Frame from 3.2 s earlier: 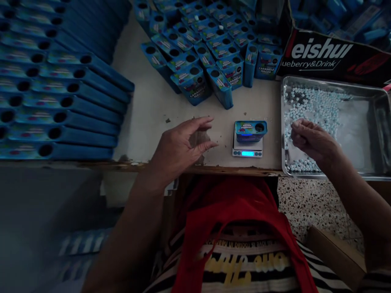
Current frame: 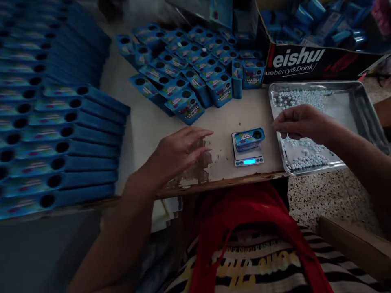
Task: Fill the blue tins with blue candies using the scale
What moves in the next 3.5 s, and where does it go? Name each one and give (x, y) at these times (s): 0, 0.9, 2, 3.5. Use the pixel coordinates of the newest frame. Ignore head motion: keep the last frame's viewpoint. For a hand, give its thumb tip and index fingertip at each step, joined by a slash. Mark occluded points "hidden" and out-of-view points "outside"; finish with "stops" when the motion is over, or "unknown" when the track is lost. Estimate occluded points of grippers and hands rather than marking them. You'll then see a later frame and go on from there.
blue candy tin: (249, 139) (257, 125) (244, 128) (111, 57)
left hand: (211, 147)/(216, 135) (253, 134)/(265, 131) (244, 141)/(259, 133) (121, 63)/(68, 10)
right hand: (271, 130)/(275, 130) (283, 122)/(279, 125) (261, 138)/(258, 132) (274, 118)/(270, 118)

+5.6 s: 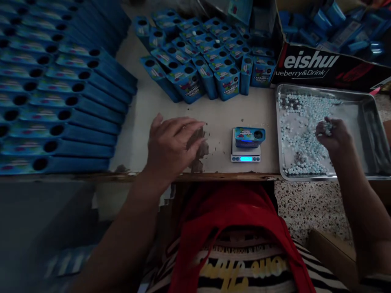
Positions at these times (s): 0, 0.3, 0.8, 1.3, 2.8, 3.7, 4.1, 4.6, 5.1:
blue candy tin: (249, 137) (249, 137) (249, 137) (299, 118) (264, 117) (246, 139) (246, 139) (246, 139) (266, 128)
left hand: (204, 136)/(204, 125) (221, 144)/(218, 129) (241, 147)/(237, 126) (297, 125)/(301, 128) (260, 124)/(255, 110) (181, 138)/(165, 126) (177, 139)/(158, 118) (233, 146)/(217, 121) (260, 133)/(275, 132)
right hand: (330, 119)/(328, 121) (308, 133)/(312, 133) (303, 111)/(302, 125) (306, 120)/(295, 124) (285, 130)/(287, 126) (283, 128)/(285, 130) (268, 119)/(268, 118) (284, 118)/(281, 121) (279, 125)/(273, 129)

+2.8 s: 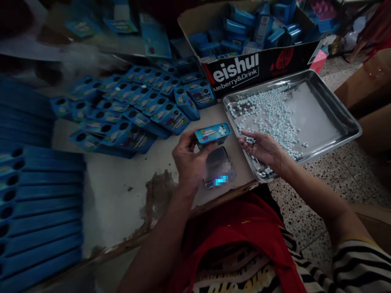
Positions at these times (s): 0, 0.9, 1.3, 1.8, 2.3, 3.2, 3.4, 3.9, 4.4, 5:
blue candy tin: (213, 135) (205, 163) (205, 163) (205, 163) (215, 146) (212, 155) (211, 160) (197, 165) (198, 165) (216, 155)
left hand: (215, 142)/(205, 131) (132, 197)/(110, 192) (123, 203)/(92, 192) (196, 175)/(169, 160) (215, 153)/(227, 146) (207, 162)/(204, 151) (212, 166)/(203, 156) (182, 174)/(165, 160) (191, 166)/(186, 158) (220, 165)/(217, 147)
right hand: (245, 135)/(244, 130) (231, 140)/(232, 141) (206, 141)/(207, 139) (221, 133)/(223, 135) (234, 134)/(229, 141) (221, 153)/(224, 149) (217, 150)/(223, 147) (258, 132)/(261, 130) (253, 137)/(256, 134) (251, 141)/(255, 133)

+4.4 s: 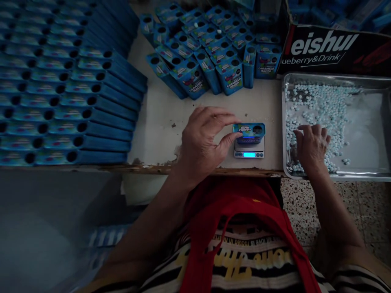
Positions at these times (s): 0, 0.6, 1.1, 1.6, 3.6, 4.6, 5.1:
blue candy tin: (249, 132) (261, 132) outside (121, 51) (112, 47) stops
blue candy tin: (164, 73) (164, 73) (164, 73) (166, 72) (247, 133) stops
handful of pale blue candies: hidden hidden hidden hidden (326, 128) (280, 125) (265, 127)
left hand: (240, 131)/(240, 121) (257, 142)/(264, 124) outside (141, 55)/(143, 44) (228, 147)/(223, 120) (233, 149)/(221, 124) (216, 147)/(208, 122)
right hand: (296, 131)/(298, 130) (292, 134)/(297, 128) (248, 114)/(245, 113) (175, 82)/(169, 74) (326, 121)/(322, 128) (271, 125)/(273, 128) (250, 135)/(253, 133)

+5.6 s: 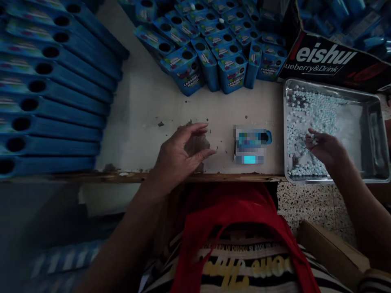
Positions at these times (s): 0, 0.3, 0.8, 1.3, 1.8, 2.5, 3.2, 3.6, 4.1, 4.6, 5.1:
blue candy tin: (254, 138) (254, 138) (254, 138) (254, 138) (254, 138) (193, 140) (212, 112) (160, 59) (82, 6) (82, 4) (83, 0)
blue candy tin: (233, 74) (233, 74) (233, 74) (233, 74) (235, 79) (251, 137) (252, 140) stops
handful of pale blue candies: (312, 140) (293, 132) hidden hidden hidden hidden hidden hidden hidden hidden hidden
left hand: (217, 149)/(208, 125) (226, 152)/(214, 122) (224, 152)/(218, 131) (226, 145)/(223, 127) (230, 148)/(220, 122) (206, 142)/(191, 128) (224, 121)/(217, 104) (171, 68)/(145, 30) outside unknown
right hand: (310, 133)/(313, 128) (291, 127)/(287, 124) (265, 135)/(258, 135) (276, 71)/(275, 82) (241, 76)/(246, 82) (262, 125)/(266, 131) (217, 94)/(220, 105) (227, 49)/(229, 65) (301, 111)/(297, 117) (306, 139)/(310, 136) (271, 121)/(274, 123)

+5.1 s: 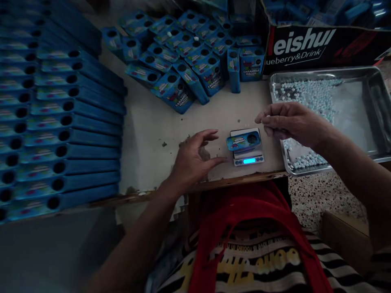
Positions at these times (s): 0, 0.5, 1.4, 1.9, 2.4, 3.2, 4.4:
blue candy tin: (244, 142) (244, 139) (288, 111) (271, 112) (246, 137) stops
left hand: (230, 157)/(217, 131) (245, 149)/(239, 136) (275, 117)/(285, 119) (263, 120)/(256, 107) (241, 147)/(227, 124) (188, 153)/(179, 139) (207, 147)/(198, 130)
right hand: (254, 121)/(259, 122) (285, 118)/(287, 116) (295, 114)/(292, 119) (291, 121)/(291, 118) (271, 118)/(276, 125) (265, 114)/(269, 118) (296, 118)/(309, 123)

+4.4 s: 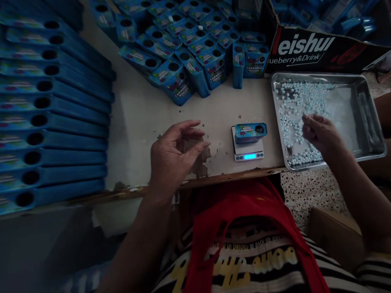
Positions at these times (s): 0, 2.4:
blue candy tin: (173, 81) (249, 133)
right hand: (298, 117)/(308, 123) (253, 137)/(255, 140)

